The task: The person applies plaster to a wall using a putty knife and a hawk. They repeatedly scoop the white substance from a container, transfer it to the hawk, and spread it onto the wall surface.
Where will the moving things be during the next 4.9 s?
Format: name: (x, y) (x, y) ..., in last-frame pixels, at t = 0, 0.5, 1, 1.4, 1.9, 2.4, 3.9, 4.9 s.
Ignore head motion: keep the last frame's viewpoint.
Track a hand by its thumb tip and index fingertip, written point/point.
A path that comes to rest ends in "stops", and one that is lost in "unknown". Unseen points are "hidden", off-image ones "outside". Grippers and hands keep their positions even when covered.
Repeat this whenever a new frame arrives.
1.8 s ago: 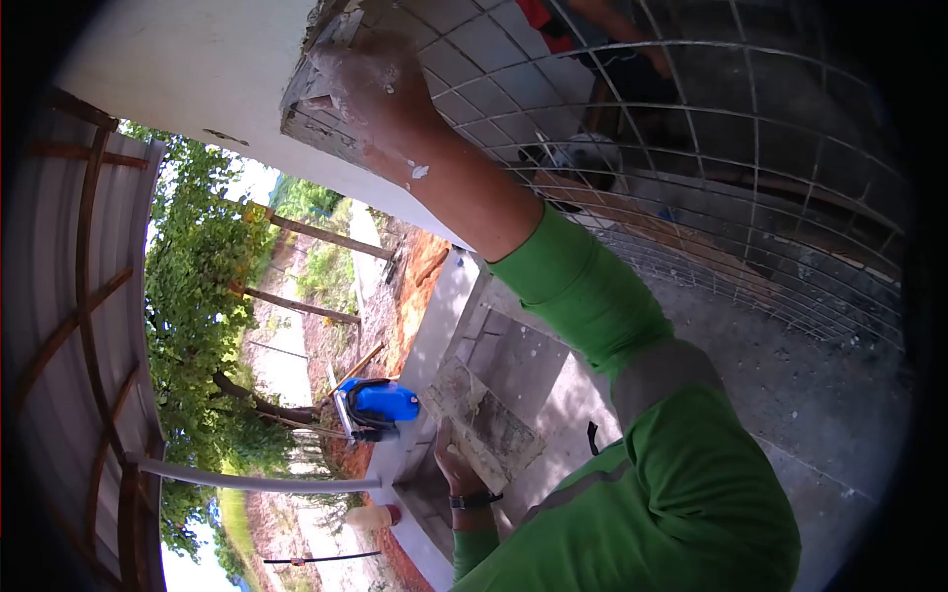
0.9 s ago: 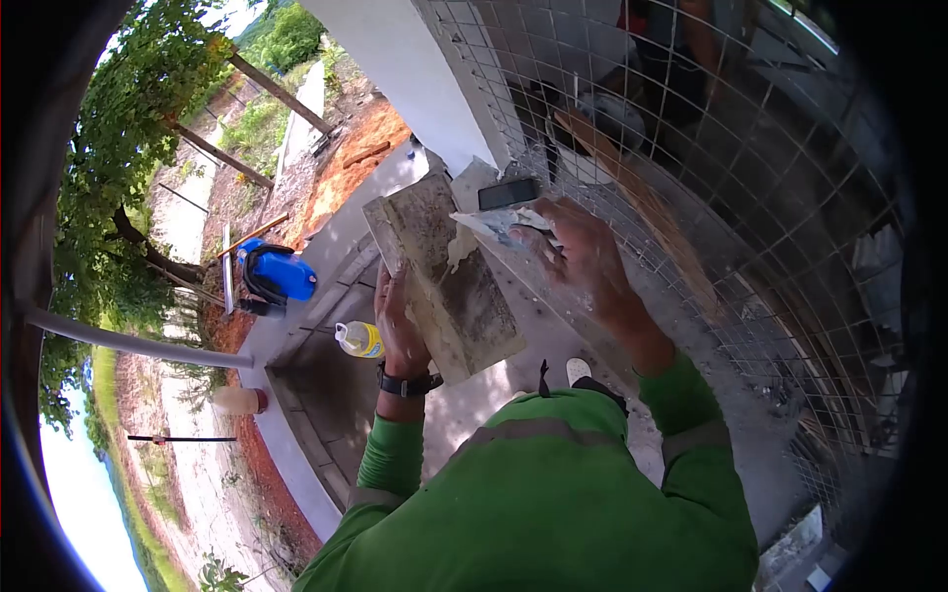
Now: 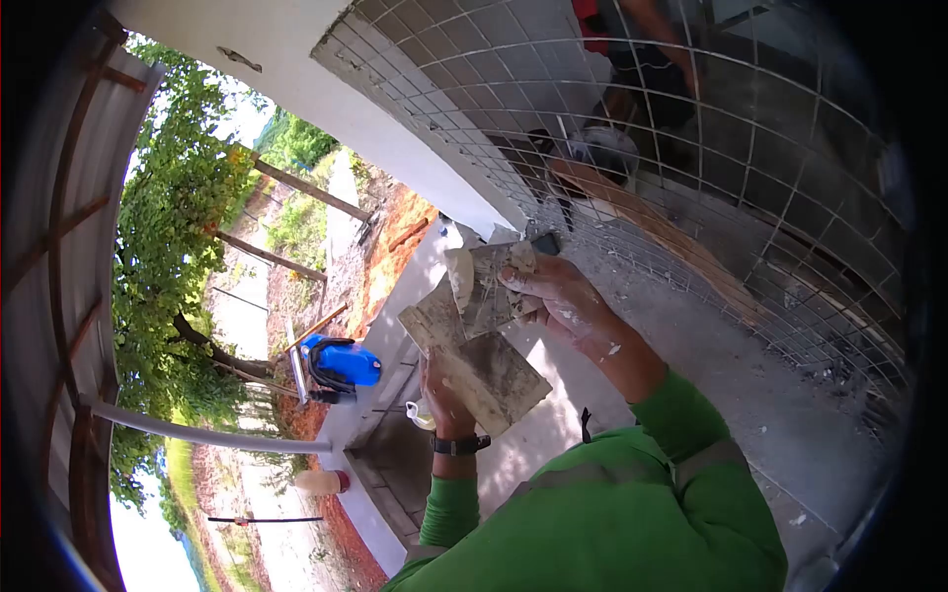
plaster-stained rectangular hawk board: (474, 360) (465, 378) (477, 405) (489, 423) (532, 435) (560, 451) (575, 474) (553, 488)
wide metal putty knife: (492, 284) (416, 8) outside outside outside hidden hidden outside
left hand: (431, 355)/(446, 341) (422, 373)/(440, 357) (436, 397)/(461, 382) (446, 418)/(470, 404) (484, 433)/(509, 418) (520, 445)/(543, 418) (535, 468)/(559, 447) (518, 486)/(539, 464)
right hand: (507, 273)/(497, 267) (432, 3)/(440, 5) outside outside outside unknown

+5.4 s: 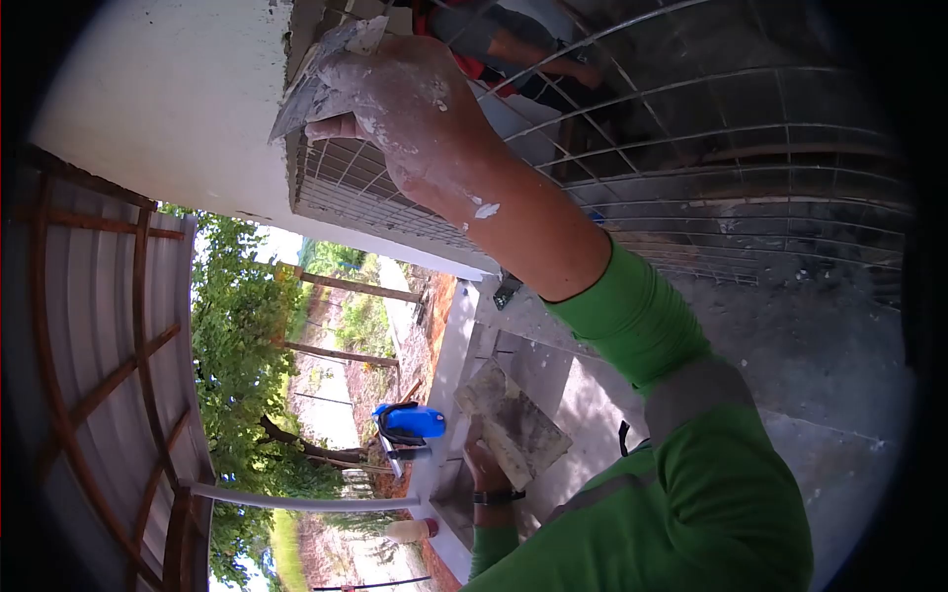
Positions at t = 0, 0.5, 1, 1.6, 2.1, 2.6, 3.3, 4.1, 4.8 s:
plaster-stained rectangular hawk board: (512, 423) (493, 422) (470, 469) (492, 443) (528, 468) (552, 476) (570, 455) (588, 404) (449, 336)
wide metal putty knife: (320, 77) (502, 339) (470, 438) (517, 435) (349, 139) (314, 105) outside (594, 136) (516, 394)
left hand: (472, 417)/(497, 404) (457, 425)/(473, 404) (442, 467)/(453, 450) (460, 442)/(469, 425) (489, 470)/(503, 456) (516, 479)/(526, 461) (524, 461)/(543, 443) (550, 413)/(544, 386) (418, 344)/(419, 309)
right hand: (339, 70)/(347, 59) (515, 335)/(519, 319) (492, 444)/(484, 434) (517, 427)/(522, 421) (364, 137)/(368, 124) (329, 93)/(329, 98) outside (651, 189)/(617, 143) (533, 414)/(532, 393)

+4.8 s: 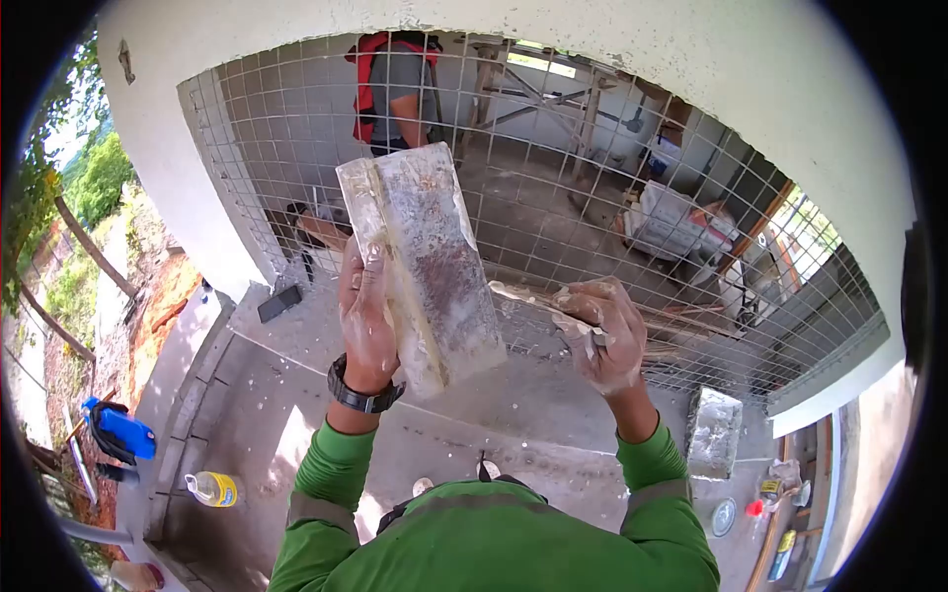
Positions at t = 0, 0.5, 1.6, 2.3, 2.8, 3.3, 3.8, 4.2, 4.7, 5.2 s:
plaster-stained rectangular hawk board: (422, 266) (506, 223) (434, 341) (431, 362) (388, 397) (341, 412) (343, 411) (343, 415) (355, 410) (396, 411)
wide metal putty knife: (536, 302) (619, 100) (643, 48) (607, 207) (455, 114) outside outside outside (728, 51) (795, 109)
left hand: (380, 264)/(385, 235) (474, 205)/(483, 171) (394, 325)/(406, 315) (396, 348)/(405, 336) (355, 385)/(362, 371) (307, 403)/(316, 390) (306, 407)/(314, 393) (309, 408)/(317, 392) (322, 395)/(333, 381) (361, 393)/(371, 379)
right hand: (557, 311)/(565, 293) (630, 105)/(649, 86) (668, 42)/(672, 23) (624, 206)/(633, 188) (470, 116)/(479, 94) outside outside outside (744, 60)/(754, 40) (794, 116)/(798, 107)

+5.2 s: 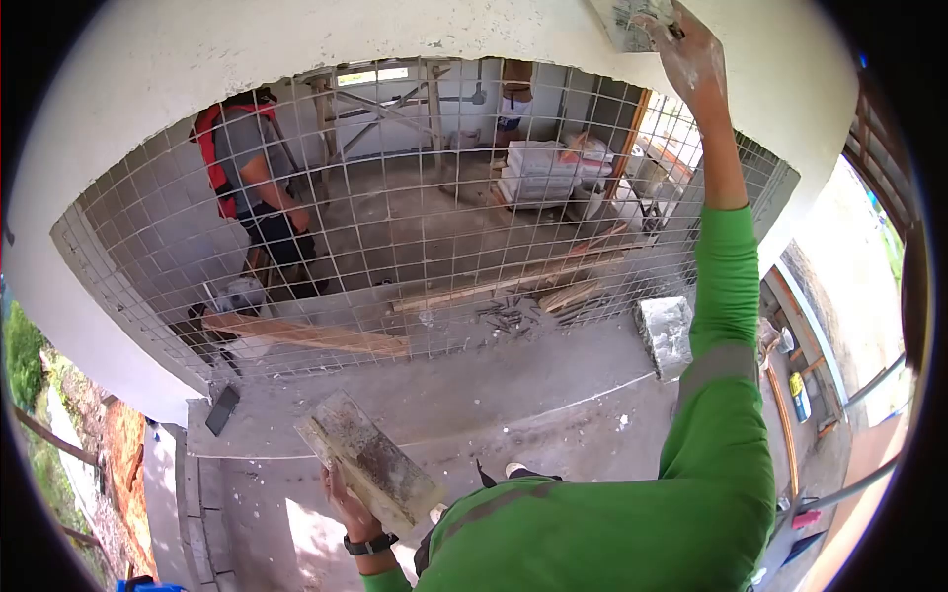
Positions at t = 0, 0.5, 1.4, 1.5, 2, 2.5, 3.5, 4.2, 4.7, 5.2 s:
plaster-stained rectangular hawk board: (370, 463) (483, 411) (586, 380) (592, 380) (630, 360) (669, 368) (682, 361) (679, 370) stops
wide metal putty knife: (630, 21) (660, 71) (668, 487) (663, 500) (691, 315) (678, 332) (673, 349) (675, 343) (676, 351) (662, 357)
left hand: (330, 463)/(333, 445) (449, 404)/(446, 393) (570, 356)/(566, 355) (574, 358)/(571, 359) (621, 346)/(607, 348) (660, 356)/(646, 357) (674, 348)/(663, 347) (668, 358)/(657, 357) (662, 363)/(654, 360) (662, 364)/(653, 362)
right hand: (630, 28)/(633, 18) (673, 71)/(677, 60) (649, 523)/(655, 529) (661, 494)/(668, 497) (691, 326)/(689, 325) (678, 335)/(674, 330) (675, 339)/(672, 337) (678, 344)/(673, 341) (676, 357)/(673, 355) (656, 363)/(655, 361)

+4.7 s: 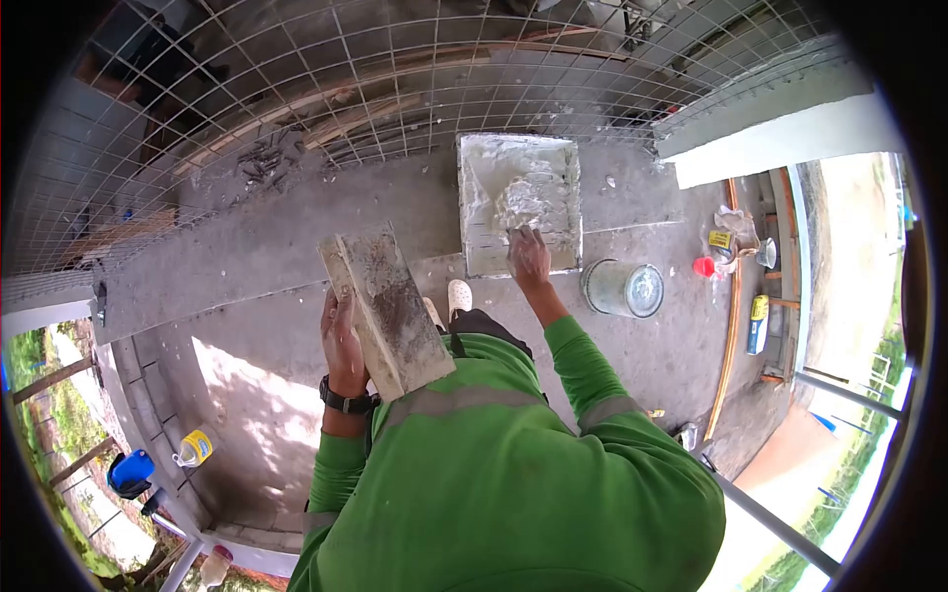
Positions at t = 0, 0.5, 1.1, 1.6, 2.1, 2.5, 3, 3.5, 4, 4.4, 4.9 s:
plaster-stained rectangular hawk board: (387, 311) (395, 307) (435, 272) (508, 229) (544, 229) (591, 252) (668, 271) (558, 318) (543, 316) (673, 244) (776, 200)
wide metal putty knife: (518, 229) (506, 227) (535, 221) (551, 203) (659, 200) (613, 223) (714, 241) (602, 274) (659, 258) (762, 239) (797, 184)
left hand: (345, 293)/(355, 276) (355, 292)/(364, 275) (401, 243)/(412, 233) (463, 179)/(488, 169) (509, 209)/(517, 187) (564, 233)/(554, 204) (644, 275)/(630, 224) (506, 321)/(494, 279) (505, 310)/(512, 277) (657, 241)/(650, 206) (777, 194)/(765, 163)
right hand: (514, 240)/(509, 235) (490, 235)/(495, 230) (542, 233)/(541, 218) (573, 226)/(582, 226) (667, 213)/(667, 201) (628, 212)/(615, 206) (716, 244)/(733, 252) (623, 265)/(603, 259) (671, 266)/(665, 254) (766, 254)/(779, 249) (797, 202)/(806, 197)

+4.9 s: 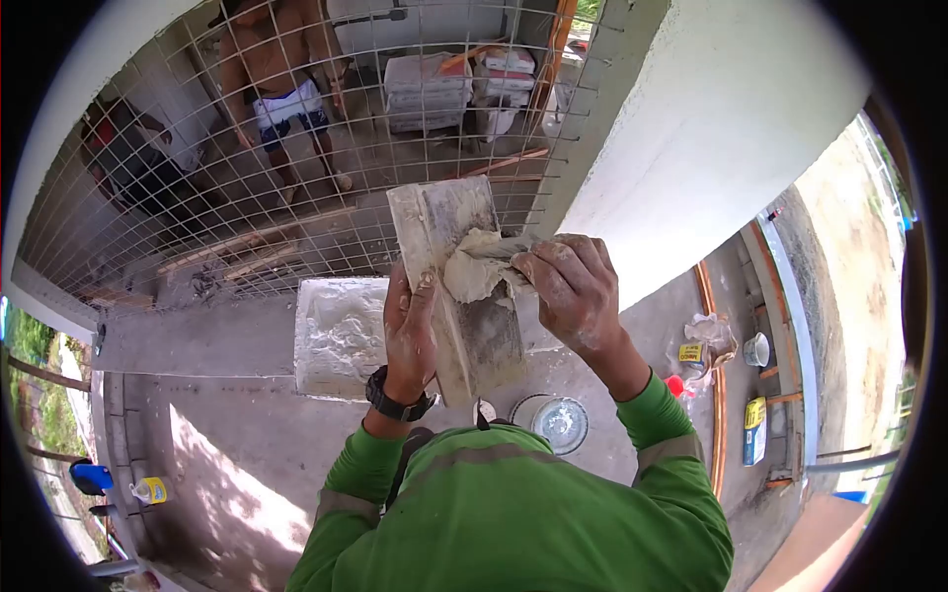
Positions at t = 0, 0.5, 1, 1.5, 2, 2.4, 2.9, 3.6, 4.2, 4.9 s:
plaster-stained rectangular hawk board: (458, 289) (540, 230) (515, 225) (507, 243) (494, 258) (497, 256) (533, 234) (561, 237) (506, 260) (504, 263)
wide metal putty knife: (507, 249) (597, 143) outside outside outside (742, 8) (613, 187) (687, 97) (702, 55) (681, 76)
left hand: (426, 280)/(427, 245) (505, 224)/(497, 178) (476, 213)/(473, 185) (468, 228)/(460, 207) (451, 250)/(449, 231) (457, 244)/(451, 224) (500, 219)/(497, 194) (529, 221)/(530, 199) (469, 245)/(460, 224) (470, 264)/(462, 240)
right hand: (537, 276)/(526, 261) (618, 176)/(628, 165) outside outside outside outside (626, 190)/(627, 163) (695, 95)/(692, 89) (714, 57)/(712, 52) (688, 81)/(693, 87)

